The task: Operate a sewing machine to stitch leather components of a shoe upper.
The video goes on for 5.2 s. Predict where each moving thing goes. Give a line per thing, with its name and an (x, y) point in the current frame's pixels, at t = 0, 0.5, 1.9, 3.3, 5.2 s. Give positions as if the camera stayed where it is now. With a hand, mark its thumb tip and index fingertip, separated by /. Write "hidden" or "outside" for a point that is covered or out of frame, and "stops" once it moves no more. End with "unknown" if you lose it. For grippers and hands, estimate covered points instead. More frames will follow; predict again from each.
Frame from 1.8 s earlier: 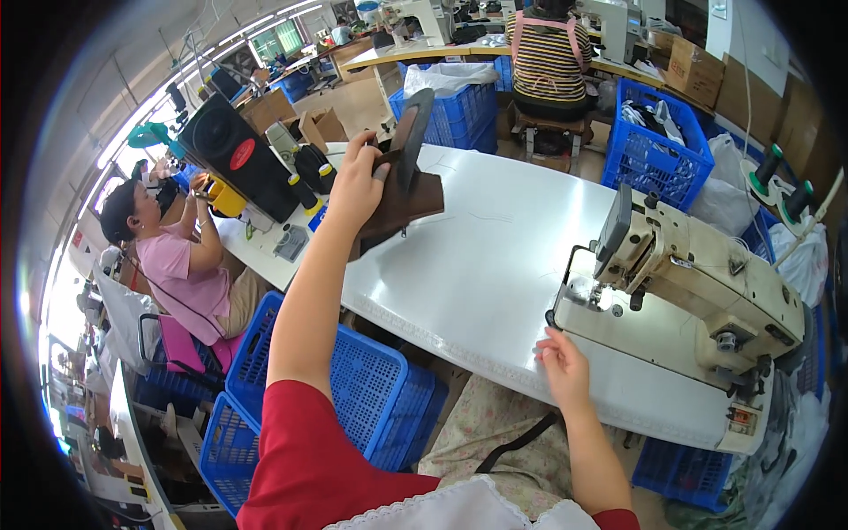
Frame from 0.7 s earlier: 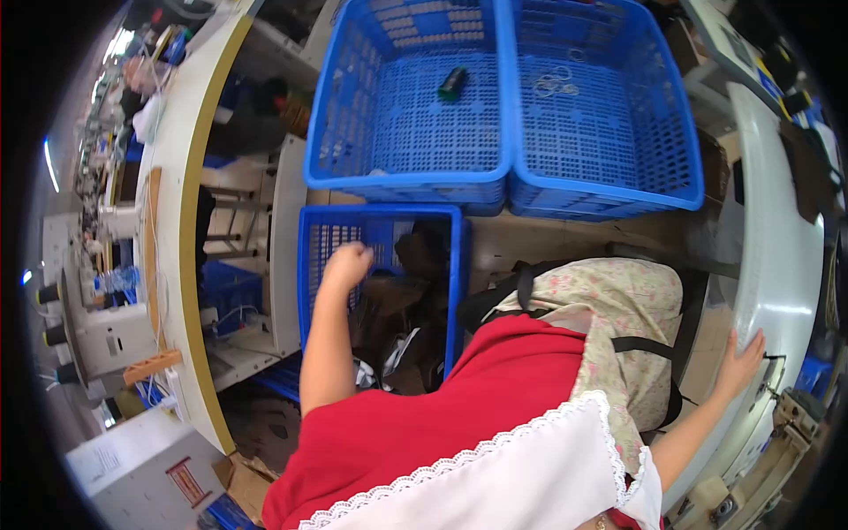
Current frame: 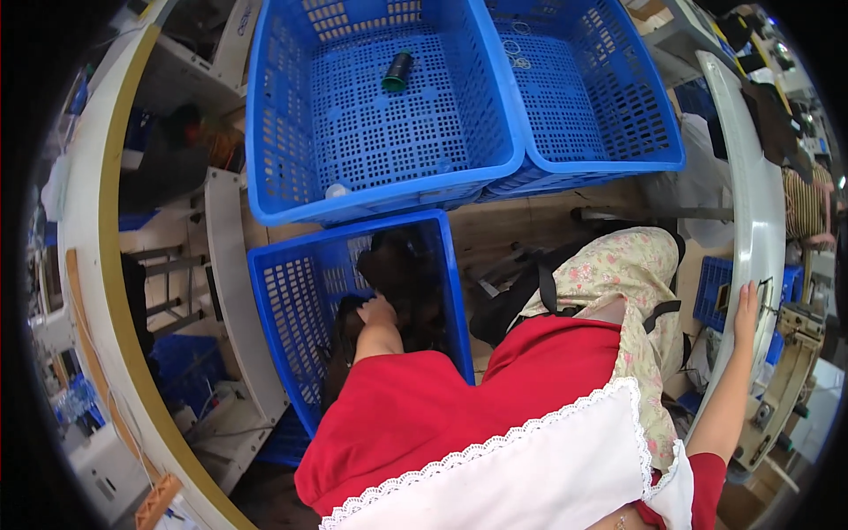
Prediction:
brown leather boot upper: hidden (358, 316) (776, 245) (782, 267) (782, 265)
left hand: (388, 312)/(376, 293) (386, 319)/(368, 321) (776, 158)/(771, 164) (813, 200)/(803, 214) (761, 250)/(764, 214)
right hand: (743, 286)/(752, 280) (740, 294)/(750, 286) (777, 308)/(787, 279) (783, 299)/(781, 282) (783, 323)/(786, 301)

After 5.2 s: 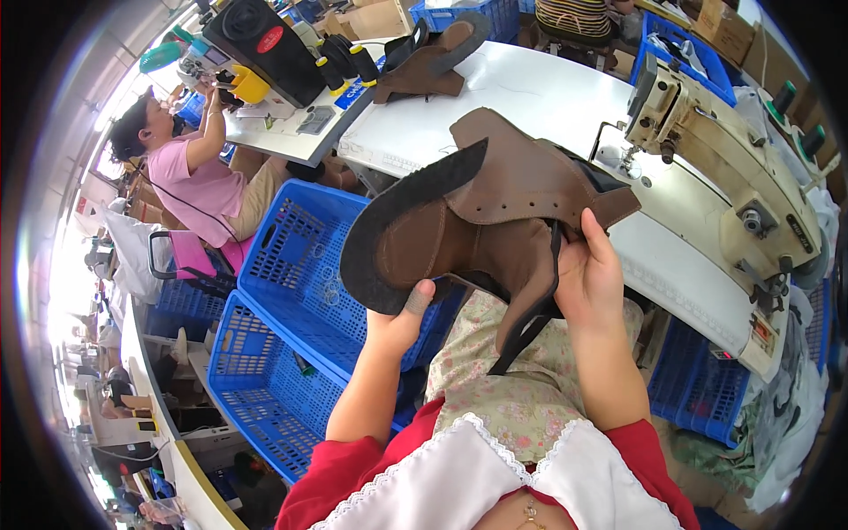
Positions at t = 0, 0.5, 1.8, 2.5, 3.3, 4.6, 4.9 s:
brown leather boot upper: (490, 219) (518, 213) (510, 314) (512, 347) (528, 312) (540, 308) (543, 306)
left hand: (434, 287)/(415, 248) (439, 281)/(423, 241) (544, 295)/(543, 279) (534, 334)/(517, 308) (573, 367)/(574, 340) (598, 262)/(568, 256) (571, 254)/(565, 242)
right hand: (591, 213)/(570, 188) (607, 222)/(587, 197) (566, 297)/(569, 274) (578, 317)/(569, 300) (534, 348)/(516, 332) (571, 313)/(577, 278) (597, 313)/(598, 276)

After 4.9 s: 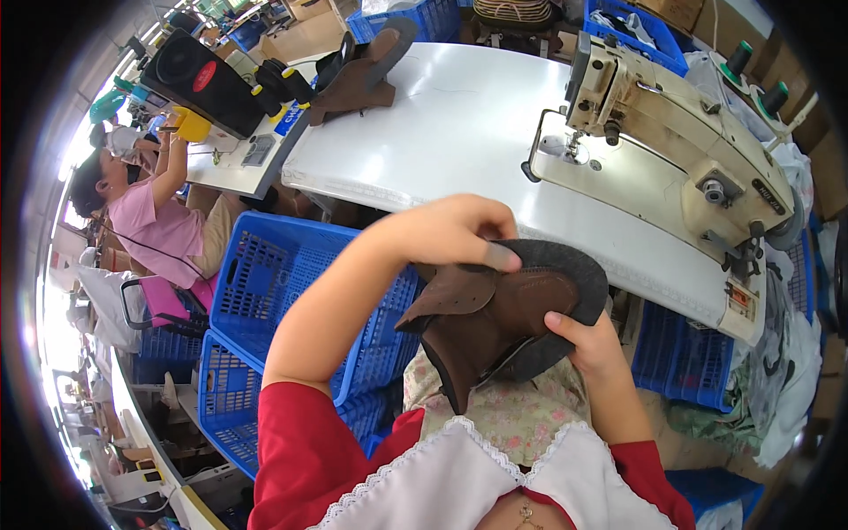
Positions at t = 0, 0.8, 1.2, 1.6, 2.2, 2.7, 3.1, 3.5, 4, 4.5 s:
brown leather boot upper: (493, 315) (483, 323) (473, 331) (488, 336) (478, 330) (498, 320) (560, 278) (543, 249) (546, 224) (537, 228)
left hand: (512, 260)/(508, 247) (488, 290)/(531, 246) (489, 276)/(500, 253) (524, 283)/(518, 265) (507, 266)/(509, 263) (499, 316)/(510, 259) (568, 216)/(569, 174) (553, 197)/(557, 169) (554, 175)/(535, 167) (547, 205)/(537, 166)
right hand: (551, 315)/(549, 274) (558, 384)/(527, 368) (611, 322)/(528, 325) (503, 348)/(493, 345) (564, 378)/(534, 343) (571, 400)/(560, 340) (649, 288)/(648, 268) (627, 254)/(630, 225) (614, 229)/(620, 202) (607, 235)/(613, 200)

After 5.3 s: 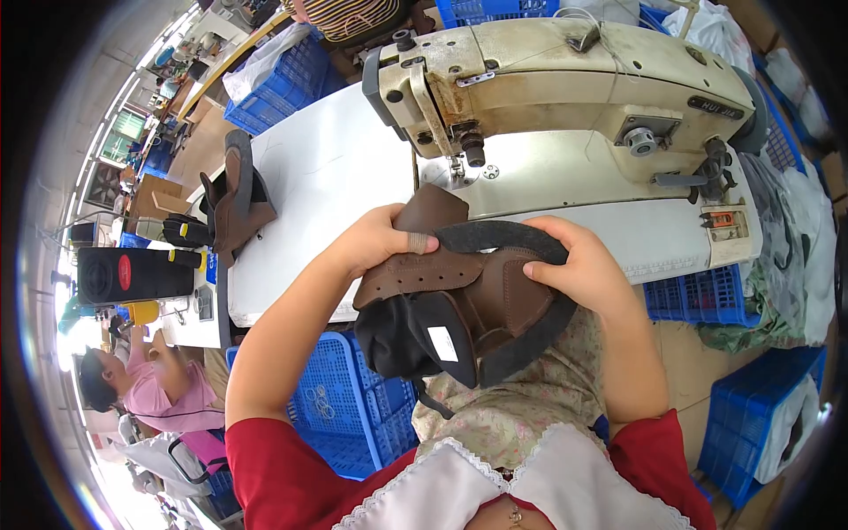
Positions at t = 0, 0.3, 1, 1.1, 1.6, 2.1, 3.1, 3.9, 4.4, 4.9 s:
brown leather boot upper: (453, 289) (445, 262) (439, 266) (440, 266) (441, 271) (454, 247) (455, 245) (473, 248) (464, 239) (462, 250)
left hand: (436, 240)/(432, 225) (438, 211)/(410, 195) (439, 212)/(406, 200) (441, 212)/(405, 200) (440, 210)/(402, 199) (451, 213)/(414, 198) (451, 190)/(424, 188) (474, 176)/(463, 169) (466, 181)/(450, 173) (463, 205)/(447, 192)
right hand: (529, 266)/(520, 228) (523, 237)/(525, 202) (491, 233)/(498, 210) (491, 227)/(495, 198) (435, 256)/(430, 232) (408, 343)/(396, 315) (440, 328)/(396, 280) (449, 319)/(400, 271) (457, 318)/(413, 260) (444, 330)/(409, 275)

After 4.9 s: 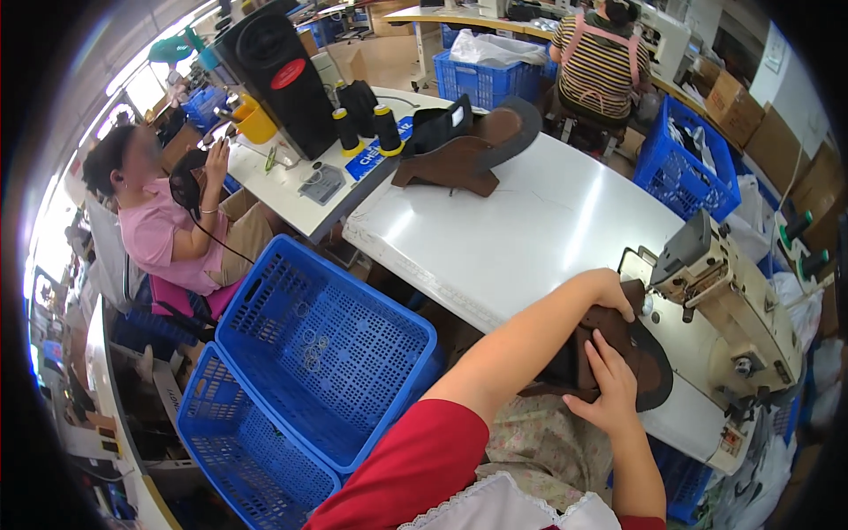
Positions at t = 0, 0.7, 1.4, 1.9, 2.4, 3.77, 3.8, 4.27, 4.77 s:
brown leather boot upper: (612, 351) (587, 351) (583, 352) (585, 356) stops
left hand: (627, 321)/(608, 299) (612, 319)/(593, 293) (608, 318)/(590, 284) (604, 319)/(588, 283) (603, 319)/(588, 283) (608, 322)/(607, 282) (608, 322)/(607, 282) stops
right hand: (569, 397)/(588, 344) (637, 334)/(643, 321) (634, 326)/(637, 326) (637, 335)/(636, 333) (634, 338)/(634, 337) (625, 345)/(633, 336) (625, 345)/(635, 335) (620, 351)/(632, 331) (634, 339)/(636, 333)

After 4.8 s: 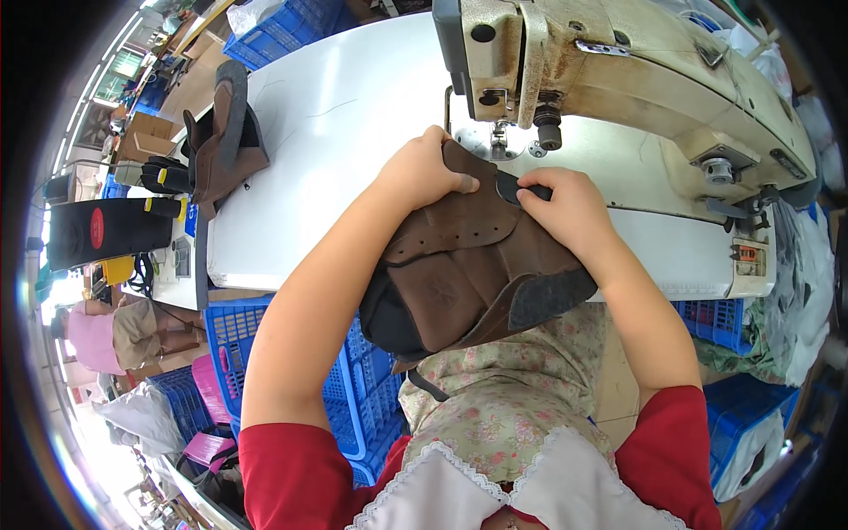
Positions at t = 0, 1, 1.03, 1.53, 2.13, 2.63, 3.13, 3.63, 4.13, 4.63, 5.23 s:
brown leather boot upper: (225, 143) (225, 143) (225, 143) (230, 135) (222, 195) (157, 369) (162, 386) (171, 364) (154, 336) (149, 166) (165, 73)
brown leather boot upper: (466, 258) (473, 244) (473, 245) (484, 235) (492, 209) (477, 186) (479, 175) (481, 171) (472, 198) (466, 227) (470, 216)
left hand: (475, 191)/(442, 148) (415, 133)/(400, 116) (382, 126)/(371, 111) (271, 154)/(208, 145) (192, 222)/(183, 220) (139, 395)/(140, 392) (153, 407)/(156, 407) (159, 384)/(162, 386) (147, 359)/(148, 360) (113, 190)/(117, 185) (136, 90)/(134, 87)
right hand: (524, 195)/(528, 183) (511, 214)/(509, 177) (512, 214)/(511, 177) (520, 213)/(523, 177) (527, 186)/(529, 158) (521, 179)/(523, 152) (518, 173)/(528, 146) (522, 168)/(532, 146) (511, 187)/(521, 159) (515, 206)/(522, 176) (520, 231)/(530, 199)

